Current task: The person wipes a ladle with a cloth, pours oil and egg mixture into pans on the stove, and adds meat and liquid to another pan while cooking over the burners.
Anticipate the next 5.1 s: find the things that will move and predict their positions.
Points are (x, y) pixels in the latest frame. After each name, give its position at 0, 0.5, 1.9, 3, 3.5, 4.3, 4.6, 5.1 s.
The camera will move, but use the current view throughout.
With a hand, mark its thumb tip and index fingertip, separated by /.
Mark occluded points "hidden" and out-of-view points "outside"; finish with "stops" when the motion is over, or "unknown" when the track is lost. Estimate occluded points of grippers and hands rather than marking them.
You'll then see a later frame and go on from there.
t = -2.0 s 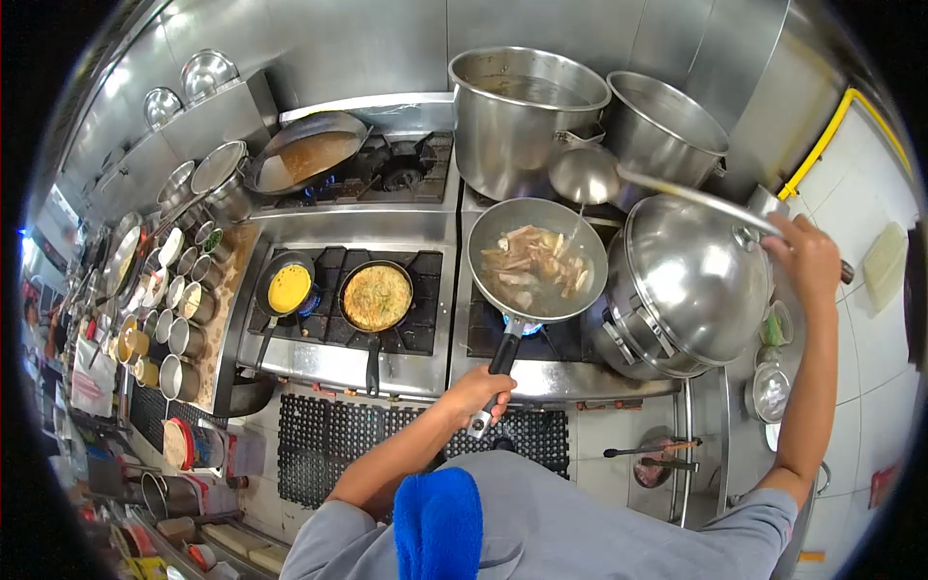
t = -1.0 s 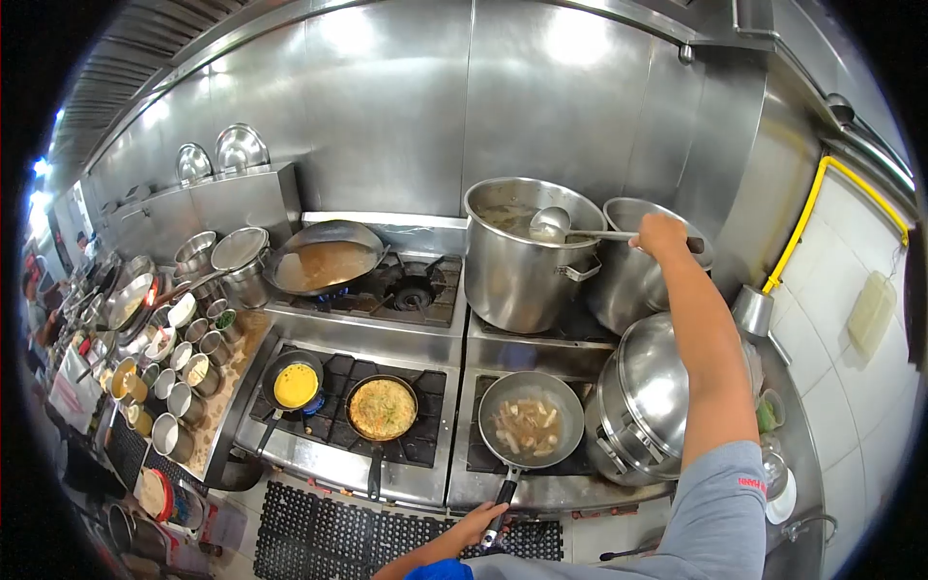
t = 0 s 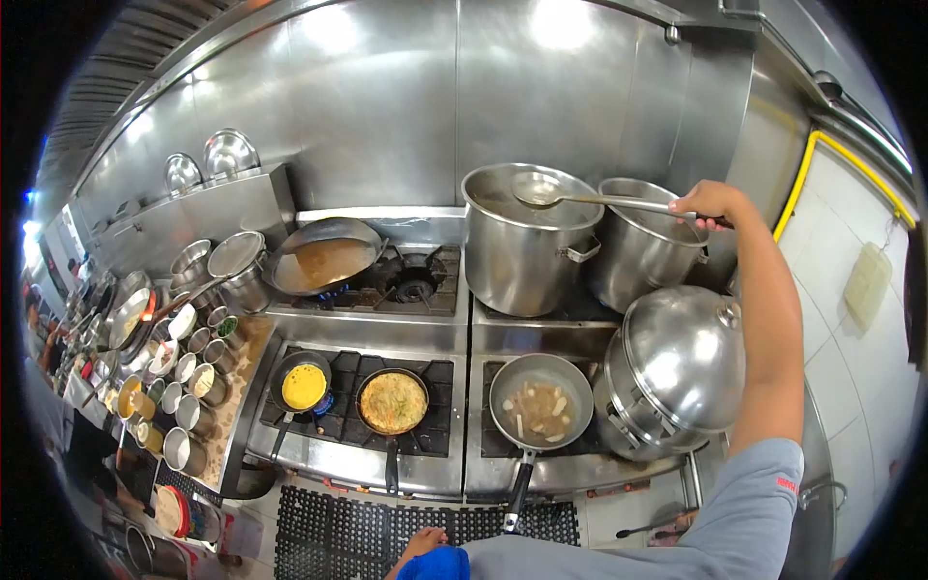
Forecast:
long steel ladle: (602, 200) (603, 364) (561, 459) (561, 459) (561, 459) (561, 459) (561, 459) (558, 450)
left hand: (437, 532)/(442, 535) (405, 550)/(410, 558) (357, 486)/(362, 486) (341, 542)/(344, 538) outside outside outside (291, 560)/(293, 564)
right hand: (672, 208)/(688, 224) (681, 392)/(691, 404) (539, 517)/(552, 498) outside (396, 476)/(399, 479) (377, 471)/(383, 477) (418, 538)/(417, 543) (573, 517)/(585, 506)

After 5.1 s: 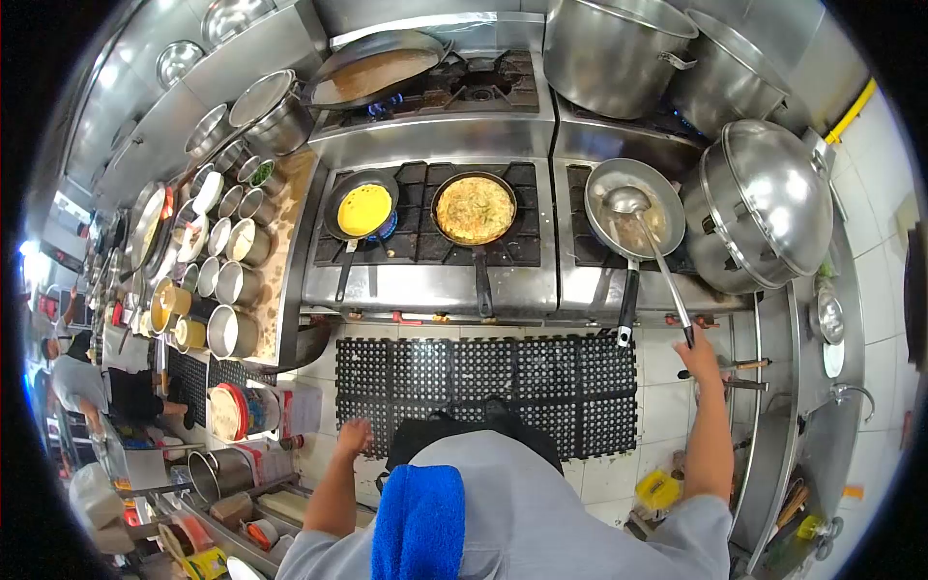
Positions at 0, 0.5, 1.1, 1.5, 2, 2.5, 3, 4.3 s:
long steel ladle: (660, 261) (669, 257) (411, 82) (388, 86) (382, 93) (417, 113) (453, 234) (418, 251)
left hand: (368, 424)/(370, 428) (366, 442)/(366, 441) (301, 398)/(306, 403) (332, 454)/(332, 459) (311, 425)/(319, 430) (330, 433)/(330, 434) (316, 394)/(320, 400) (316, 407)/(319, 410)
right hand: (684, 335)/(693, 325) (652, 338)/(666, 326) (379, 134)/(387, 132) (367, 118)/(371, 120) (360, 118)/(366, 119) (404, 156)/(413, 160) (446, 299)/(468, 291) (412, 330)/(434, 309)

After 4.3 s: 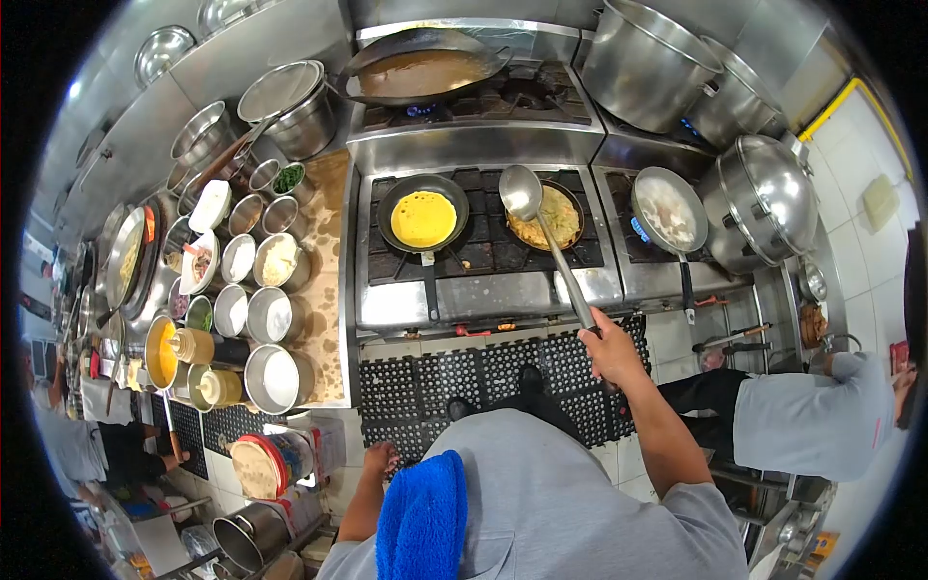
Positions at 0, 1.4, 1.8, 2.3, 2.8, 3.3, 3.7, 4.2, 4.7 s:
long steel ladle: (558, 258) (614, 243) stops
left hand: (389, 443)/(392, 446) (476, 511)/(469, 513) (469, 512)/(462, 507) (377, 527)/(379, 527) unknown
right hand: (585, 335)/(590, 312) (581, 391)/(577, 394) (441, 289)/(434, 294) (428, 272)/(428, 288) (426, 273)/(424, 291) (426, 272)/(425, 291) (425, 271)/(426, 290) (427, 271)/(426, 289) (464, 347)/(458, 360)

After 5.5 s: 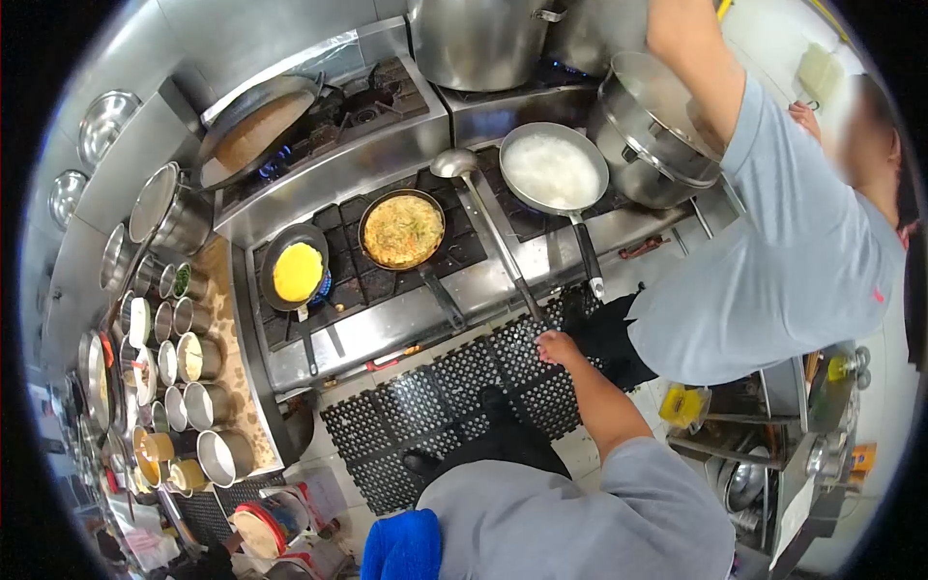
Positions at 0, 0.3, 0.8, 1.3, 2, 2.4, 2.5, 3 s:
right hand: (537, 340)/(538, 344) (546, 312)/(561, 302) (547, 294)/(564, 282) (559, 288)/(558, 286) stops

